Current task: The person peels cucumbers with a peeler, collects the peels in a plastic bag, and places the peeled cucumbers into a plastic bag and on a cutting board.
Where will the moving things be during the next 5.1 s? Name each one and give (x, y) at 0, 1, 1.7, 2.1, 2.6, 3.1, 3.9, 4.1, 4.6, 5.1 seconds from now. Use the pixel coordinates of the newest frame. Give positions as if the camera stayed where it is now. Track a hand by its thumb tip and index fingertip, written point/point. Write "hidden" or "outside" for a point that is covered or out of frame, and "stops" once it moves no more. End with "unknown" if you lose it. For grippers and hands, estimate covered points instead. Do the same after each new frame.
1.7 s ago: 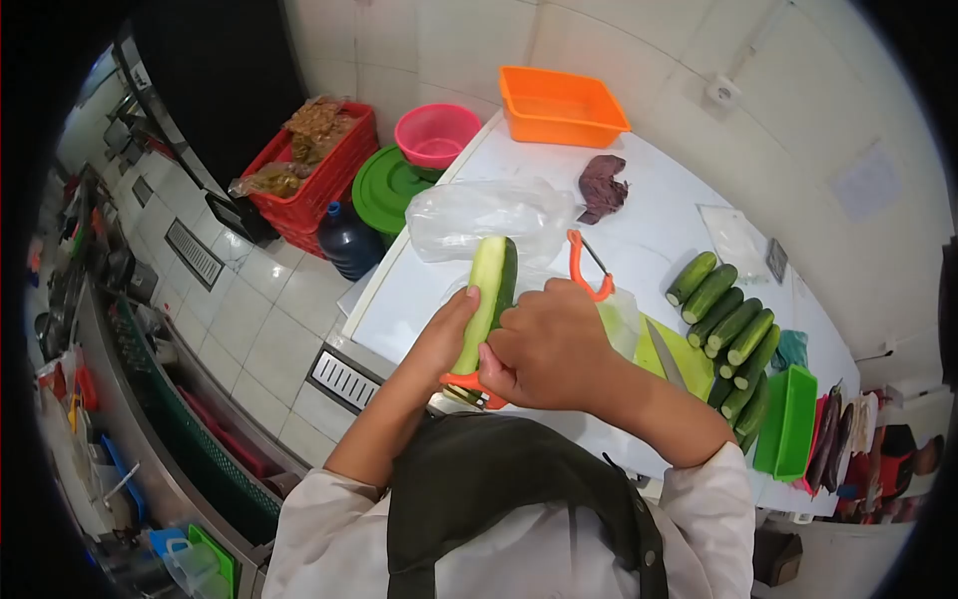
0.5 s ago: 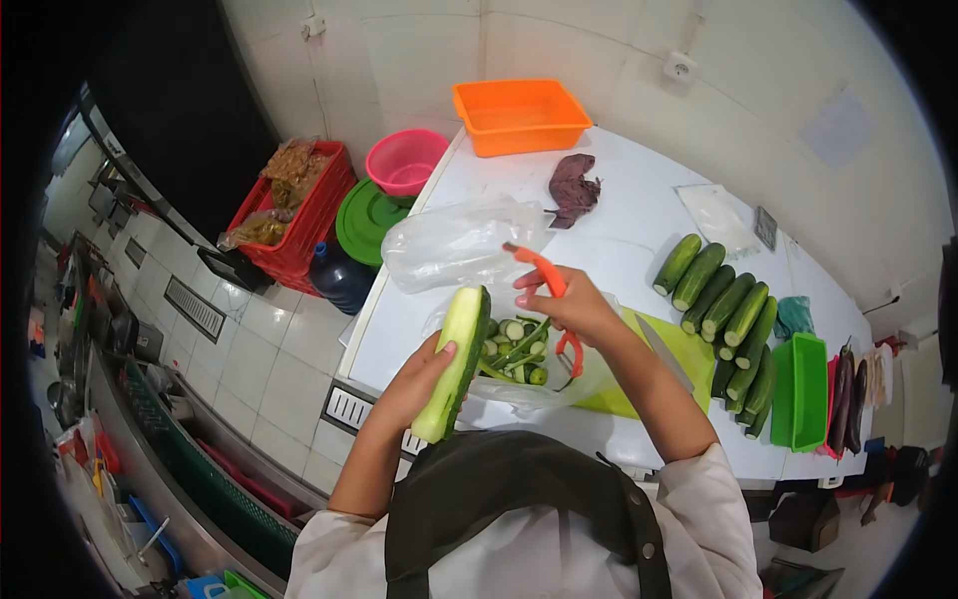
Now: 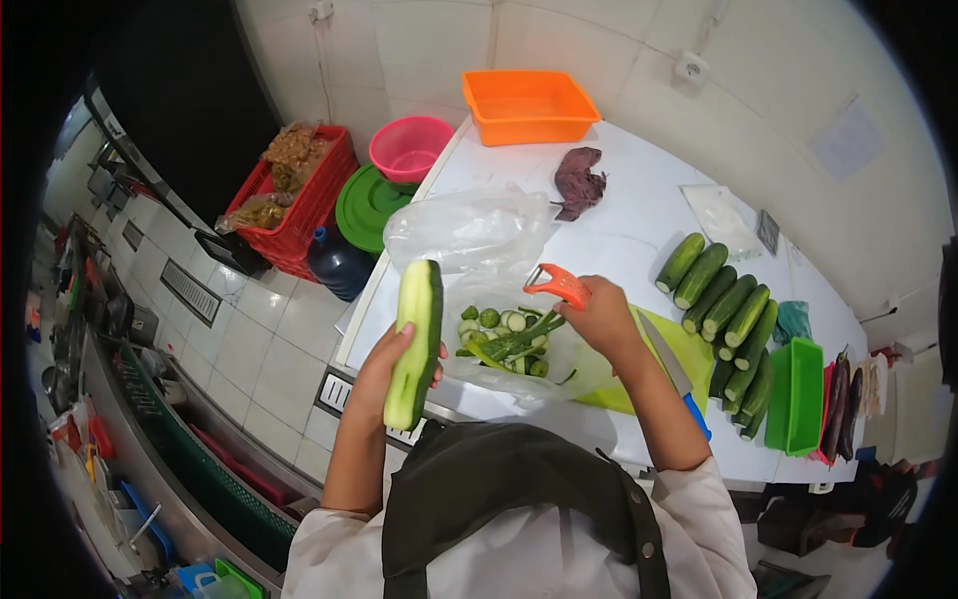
cucumber (peeled pale green): (413, 344) (436, 327) (460, 376) (479, 352) (492, 322) (494, 322) (469, 386) (466, 354) (449, 344) (467, 327)
orange peeler: (575, 292) (493, 366) (593, 245) (625, 275) (620, 325) (563, 362) (610, 261) (610, 272) (610, 294) (543, 351)
left hand: (406, 323)/(434, 324) (423, 305)/(448, 292) (462, 350)/(489, 343) (497, 377)/(478, 313) (488, 283)/(511, 298) (487, 291)/(513, 299) (473, 354)/(503, 359) (475, 324)/(491, 320) (449, 306)/(473, 316) (451, 290)/(483, 292)
right hand: (560, 301)/(575, 291) (448, 389)/(475, 396) (558, 241)/(586, 252) (585, 263)/(609, 283) (584, 311)/(610, 334) (513, 377)/(541, 390) (580, 252)/(597, 266) (571, 258)/(593, 278) (584, 275)/(606, 306) (491, 366)/(528, 374)

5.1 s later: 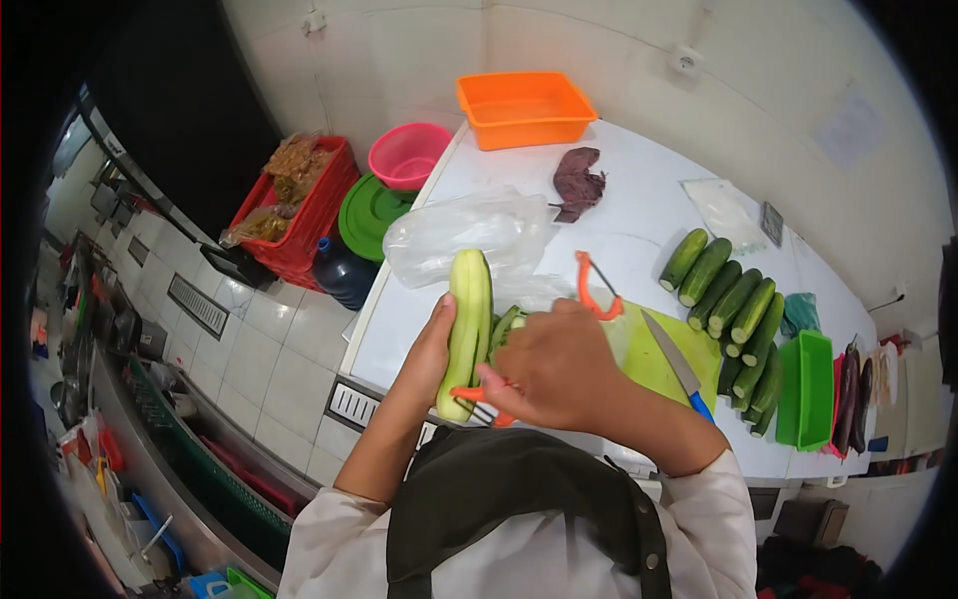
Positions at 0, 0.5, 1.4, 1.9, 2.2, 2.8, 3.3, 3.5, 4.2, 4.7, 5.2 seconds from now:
cucumber (peeled pale green): (465, 334) (477, 365) (480, 339) (476, 356) (463, 396) (470, 352) (437, 349) (440, 348) (454, 344) (450, 352) (444, 380)
orange peeler: (539, 356) (580, 272) (543, 374) (524, 361) (561, 284) (585, 271) (576, 296) (551, 309) (499, 368) (491, 357) (529, 291)
left hand: (448, 298)/(481, 298) (471, 325)/(491, 324) (463, 307)/(495, 318) (466, 318)/(495, 325) (464, 353)/(492, 367) (456, 320)/(485, 323) (422, 312)/(460, 324) (425, 307)/(462, 322) (437, 308)/(473, 311) (437, 314)/(474, 319) (435, 341)/(464, 357)
right hand: (486, 373)/(524, 380) (534, 284)/(559, 293) (495, 395)/(524, 404) (484, 381)/(514, 387) (526, 292)/(553, 297) (558, 268)/(535, 236) (564, 320)/(570, 296) (530, 340)/(550, 331) (458, 391)/(487, 400) (455, 378)/(485, 389) (491, 298)/(517, 310)

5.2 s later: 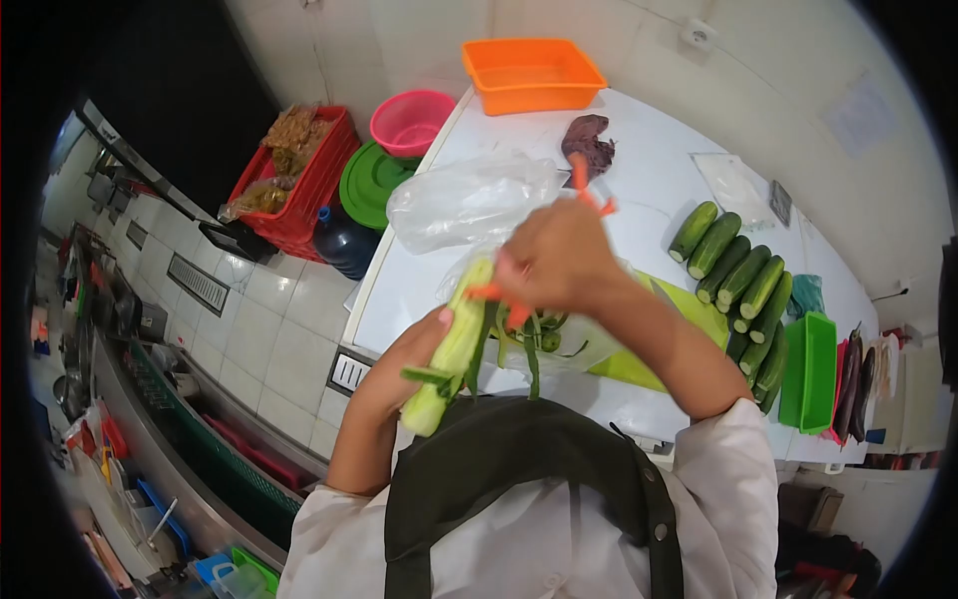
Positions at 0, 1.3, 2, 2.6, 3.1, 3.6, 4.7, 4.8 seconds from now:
cucumber (peeled pale green): (454, 346) (487, 246) (511, 296) (486, 293) (498, 295) (496, 340) (473, 326) (455, 320)
orange peeler: (545, 252) (611, 300) (580, 277) (644, 240) (570, 323) (583, 252) (638, 255) (638, 264)
left hand: (445, 305)/(474, 322) (465, 217)/(478, 201) (488, 246)/(524, 257) (468, 244)/(504, 265) (473, 249)/(506, 262) (485, 289)/(513, 311) (485, 354)/(469, 286) (482, 349)/(454, 281)
right hand: (505, 259)/(532, 272) (562, 299)/(582, 302) (542, 296)/(570, 309) (604, 235)/(622, 254) (524, 340)/(550, 353) (542, 268)/(568, 276) (598, 245)/(613, 259) (597, 257)/(614, 273)

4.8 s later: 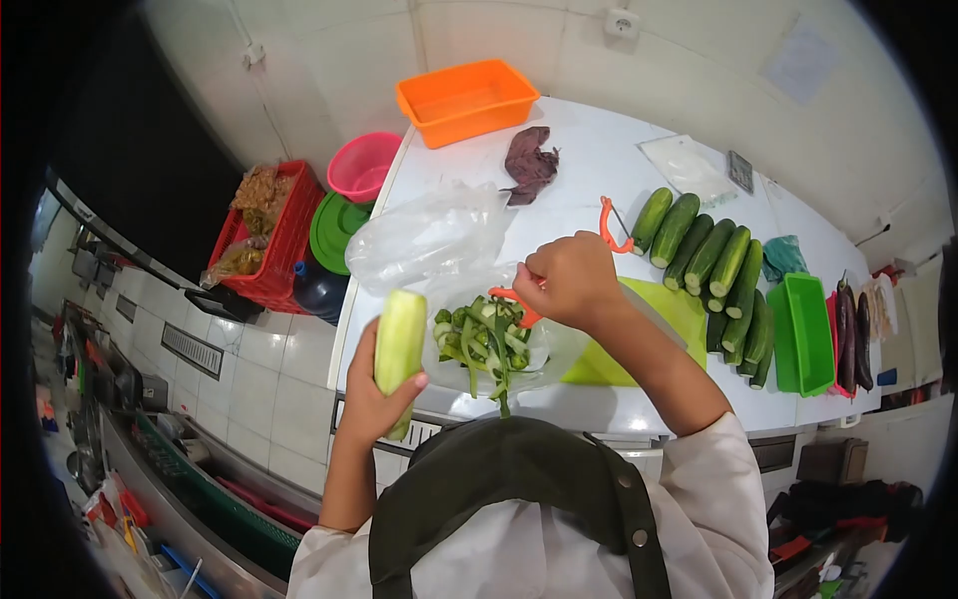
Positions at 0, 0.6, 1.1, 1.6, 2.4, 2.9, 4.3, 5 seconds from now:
cucumber (peeled pale green): (398, 356) (428, 305) (399, 163) (457, 240) (437, 252) stops
orange peeler: (566, 271) (570, 282) (650, 277) (667, 307) (617, 355) stops
large green cucumber: (650, 220) (650, 220) (650, 220) (650, 220) (650, 220) (650, 220) (557, 273) (387, 357)
clear plastic bag: (428, 238) (428, 238) (428, 238) (428, 238) (426, 224) (401, 217) (424, 237) (424, 237)
left hand: (429, 380)/(397, 321) (469, 317)/(414, 269) (421, 165)/(388, 130) (452, 252)/(455, 228) (377, 243)/(357, 237) (407, 233)/(410, 211) (507, 293)/(514, 276) (376, 340)/(400, 328)
right hand: (526, 273)/(547, 284) (524, 281)/(547, 296) (666, 253)/(666, 289) (682, 291)/(672, 320) (473, 227)/(487, 191) (436, 223)/(419, 196) (591, 307)/(581, 258) (521, 406)/(514, 397)

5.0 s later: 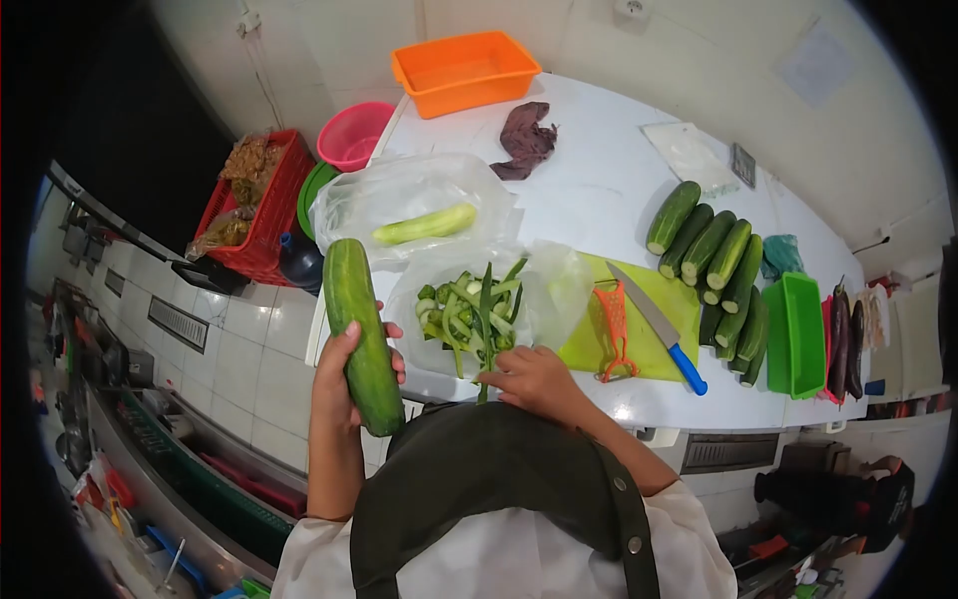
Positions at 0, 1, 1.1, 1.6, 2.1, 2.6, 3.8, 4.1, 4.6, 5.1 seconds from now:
orange peeler: (614, 329) (612, 331) (616, 324) (637, 311) (494, 313) (473, 303) (428, 324) (458, 266) (536, 206) (494, 261)
large green cucumber: (362, 337) (348, 334) (357, 323) (397, 304) (422, 296) (419, 287) (401, 315) (395, 347) (363, 347) (407, 291)
left hand: (348, 319)/(376, 305) (307, 323)/(363, 314) (316, 309)/(372, 307) (359, 281)/(409, 284) (391, 272)/(421, 269) (385, 264)/(422, 264) (380, 295)/(417, 286) (365, 312)/(408, 319) (319, 321)/(374, 338) (377, 291)/(404, 258)
right hand: (505, 393)/(497, 384) (601, 301)/(619, 276) (604, 332)/(628, 321) (633, 315)/(621, 305) (438, 345)/(473, 353) (420, 327)/(444, 330) (389, 322)/(414, 320) (421, 256)/(447, 261) (498, 181)/(532, 209) (432, 271)/(443, 249)

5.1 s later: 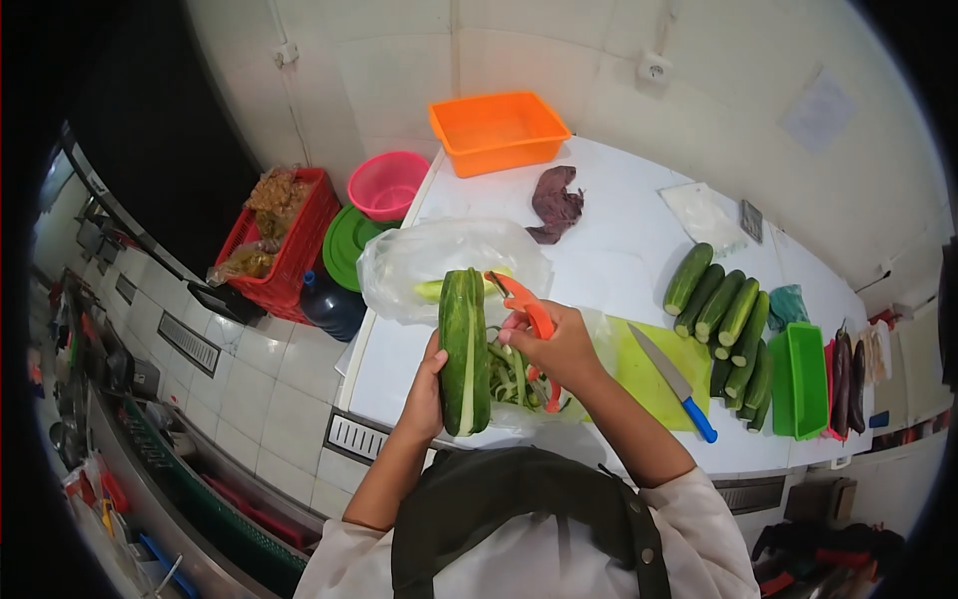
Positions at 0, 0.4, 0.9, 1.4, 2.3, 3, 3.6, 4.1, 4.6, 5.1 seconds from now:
orange peeler: (540, 328) (555, 343) (558, 374) (517, 392) (587, 289) (575, 327) (505, 402) (484, 400) (480, 406) (550, 294)
large green cucumber: (464, 352) (452, 354) (447, 360) (448, 351) (443, 437) (427, 374) (434, 359) (442, 369) (444, 385) (445, 422)
left hand: (443, 352)/(463, 322) (435, 345)/(459, 337) (418, 331)/(456, 336) (417, 327)/(446, 327) (426, 410)/(466, 404) (406, 353)/(441, 351) (408, 334)/(440, 332) (420, 340)/(449, 332) (429, 361)/(453, 346) (439, 395)/(461, 386)
right hand: (497, 338)/(503, 318) (525, 364)/(536, 354) (535, 368)/(562, 378) (475, 408)/(507, 418) (558, 281)/(577, 293) (562, 341)/(573, 326) (457, 421)/(487, 426) (448, 416)/(476, 426) (449, 420)/(478, 428) (520, 294)/(545, 303)

